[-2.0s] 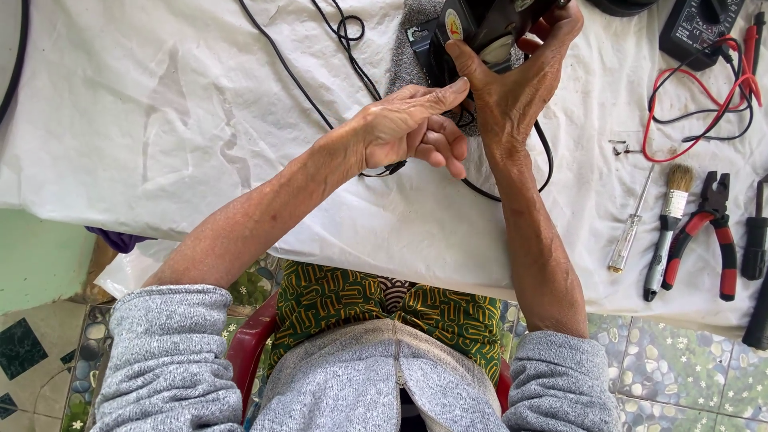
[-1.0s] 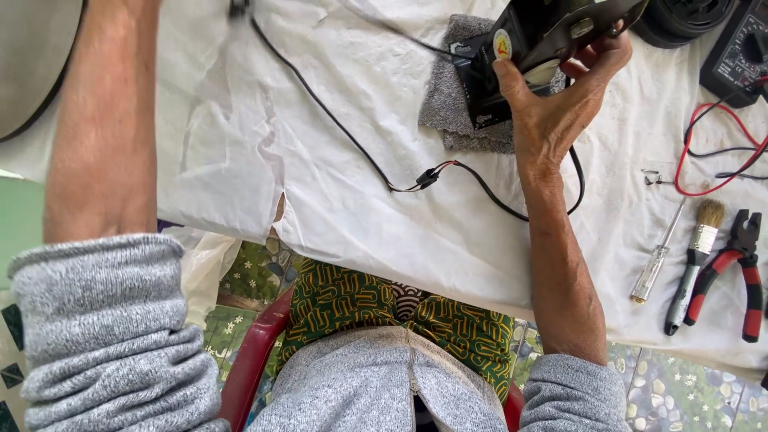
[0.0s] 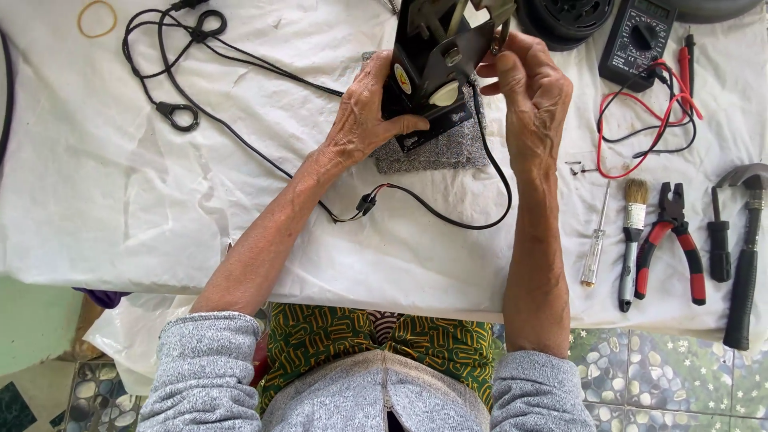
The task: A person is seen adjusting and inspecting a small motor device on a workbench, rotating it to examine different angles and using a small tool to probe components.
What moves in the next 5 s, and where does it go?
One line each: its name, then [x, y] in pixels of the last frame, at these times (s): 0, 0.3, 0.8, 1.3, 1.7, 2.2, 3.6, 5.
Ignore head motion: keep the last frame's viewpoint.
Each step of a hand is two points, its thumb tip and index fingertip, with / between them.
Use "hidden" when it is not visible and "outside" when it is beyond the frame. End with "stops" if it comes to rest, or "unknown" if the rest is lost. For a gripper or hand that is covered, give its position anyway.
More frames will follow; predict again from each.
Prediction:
black fan motor bracket assembly: [438, 66] [437, 66] [438, 65] [439, 64] [438, 63] [433, 61] [424, 101] [414, 96]
left hand: [431, 124]/[401, 52] [426, 113]/[405, 61] [419, 116]/[407, 70] [420, 118]/[407, 73] [419, 119]/[408, 71] [418, 121]/[407, 71] [334, 61]/[371, 51] [389, 86]/[392, 56]
right hand: [498, 57]/[490, 35] [501, 59]/[488, 39] [481, 80]/[493, 64] [523, 58]/[530, 29] outside outside [424, 114]/[473, 31] [468, 78]/[469, 81]

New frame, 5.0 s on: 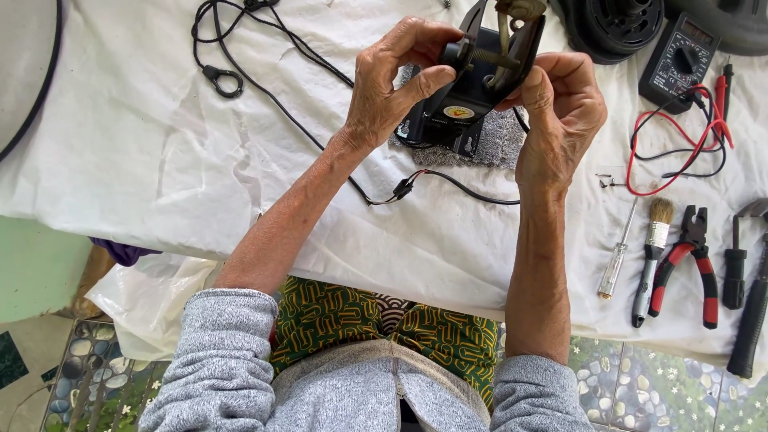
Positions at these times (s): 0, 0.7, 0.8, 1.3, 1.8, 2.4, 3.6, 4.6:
left hand: [453, 68]/[458, 40] [444, 68]/[452, 35] [449, 69]/[452, 42] [447, 70]/[448, 50] [434, 67]/[440, 45] [432, 63]/[438, 47] [445, 75]/[445, 52] [446, 86]/[447, 32]
right hand: [534, 69]/[528, 74] [521, 89]/[527, 53] [507, 99]/[529, 43] [468, 110]/[522, 37] [467, 110]/[523, 36] [466, 110]/[522, 35] [465, 110]/[520, 33] [452, 114]/[512, 37]

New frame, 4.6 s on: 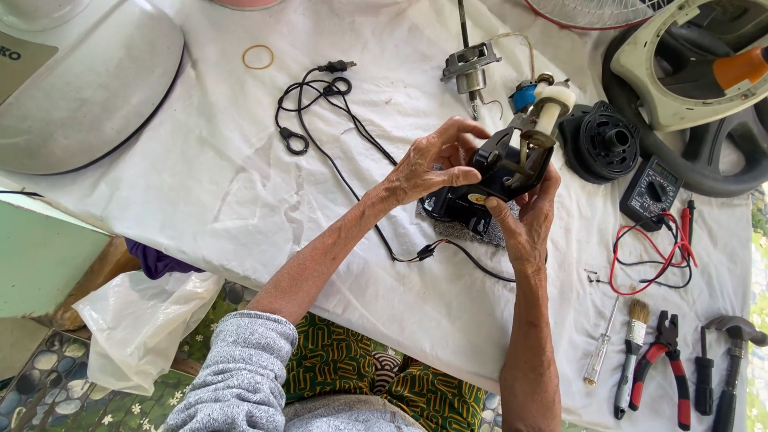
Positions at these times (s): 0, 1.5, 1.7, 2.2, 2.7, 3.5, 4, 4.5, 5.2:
left hand: [482, 175]/[486, 138] [479, 169]/[489, 146] [483, 160]/[475, 155] [478, 162]/[478, 145] [476, 169]/[488, 143] [478, 167]/[487, 144] [478, 160]/[475, 155] [480, 166]/[483, 144] [481, 163]/[481, 151]

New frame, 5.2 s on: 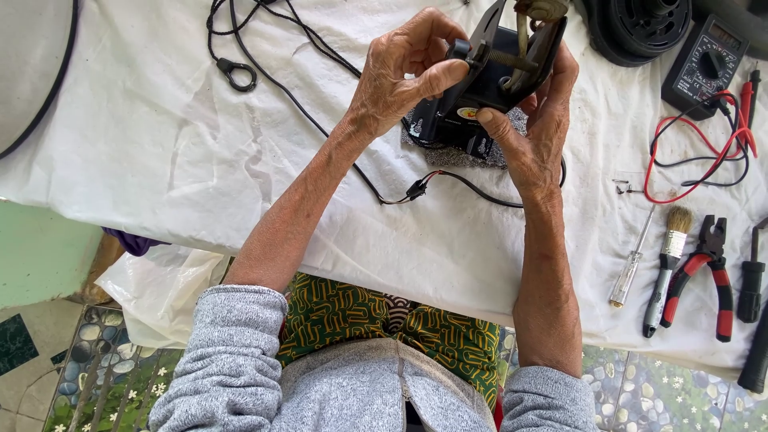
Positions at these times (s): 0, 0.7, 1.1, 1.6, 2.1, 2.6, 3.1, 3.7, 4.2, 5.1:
black fan motor bracket assembly: [490, 79] [490, 79] [490, 79] [491, 78] [491, 78] [491, 78] [483, 77] [463, 71] [472, 58] [463, 50]
left hand: [462, 67]/[465, 49] [463, 67]/[465, 47] [463, 67]/[465, 46] [462, 71]/[464, 39] [459, 81]/[471, 35] [461, 71]/[469, 43] [459, 57]/[467, 38] [427, 26]/[424, 33] [415, 22]/[407, 20] [420, 26]/[416, 31]
right hand: [482, 108]/[545, 34] [482, 109]/[546, 36] [483, 109]/[545, 34] [482, 108]/[546, 34] [483, 109]/[546, 35] [484, 110]/[546, 35] [476, 110]/[554, 30] [471, 114]/[535, 38] [464, 102]/[532, 31] [463, 35]/[523, 5]

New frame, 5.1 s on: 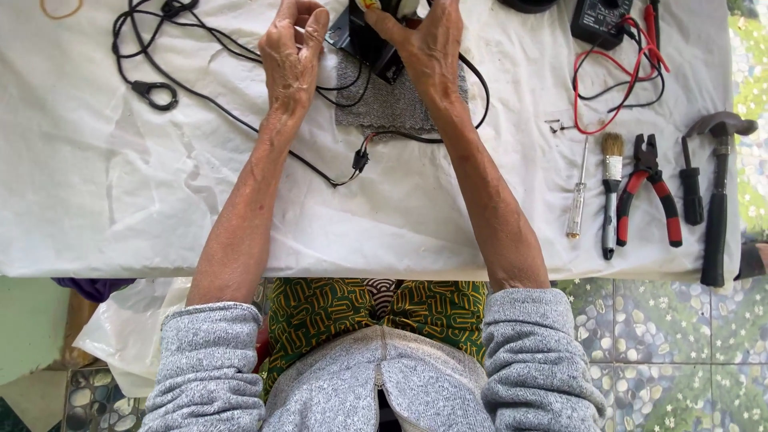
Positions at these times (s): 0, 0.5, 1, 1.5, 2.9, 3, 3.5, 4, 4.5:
black fan motor bracket assembly: [378, 26] [378, 31] [391, 63] stops
black power cord tangled with ring pull cords: [204, 86] [204, 86] [204, 86] [234, 117] [226, 81] stops
right hand: [369, 10]/outside [371, 18]/outside [446, 112]/[448, 81] [483, 201]/[486, 178] [536, 212]/[544, 199] stops

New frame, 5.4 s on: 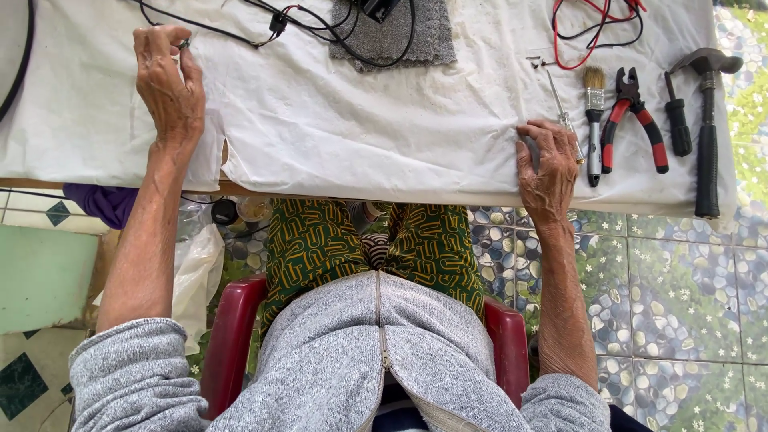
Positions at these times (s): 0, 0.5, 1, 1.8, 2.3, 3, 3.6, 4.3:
black power cord tangled with ring pull cords: [228, 32] [236, 38] [244, 39] [256, 41] [222, 20] outside [201, 8] [201, 8]
left hand: [179, 58]/[182, 36] [218, 80]/[209, 64] unknown
right hand: [519, 140]/[520, 128] [518, 139]/[520, 130] [512, 147]/[511, 135] [519, 117]/[513, 104] [515, 117]/[509, 105] [515, 116]/[510, 104] [516, 114]/[509, 104] [522, 113]/[515, 101]

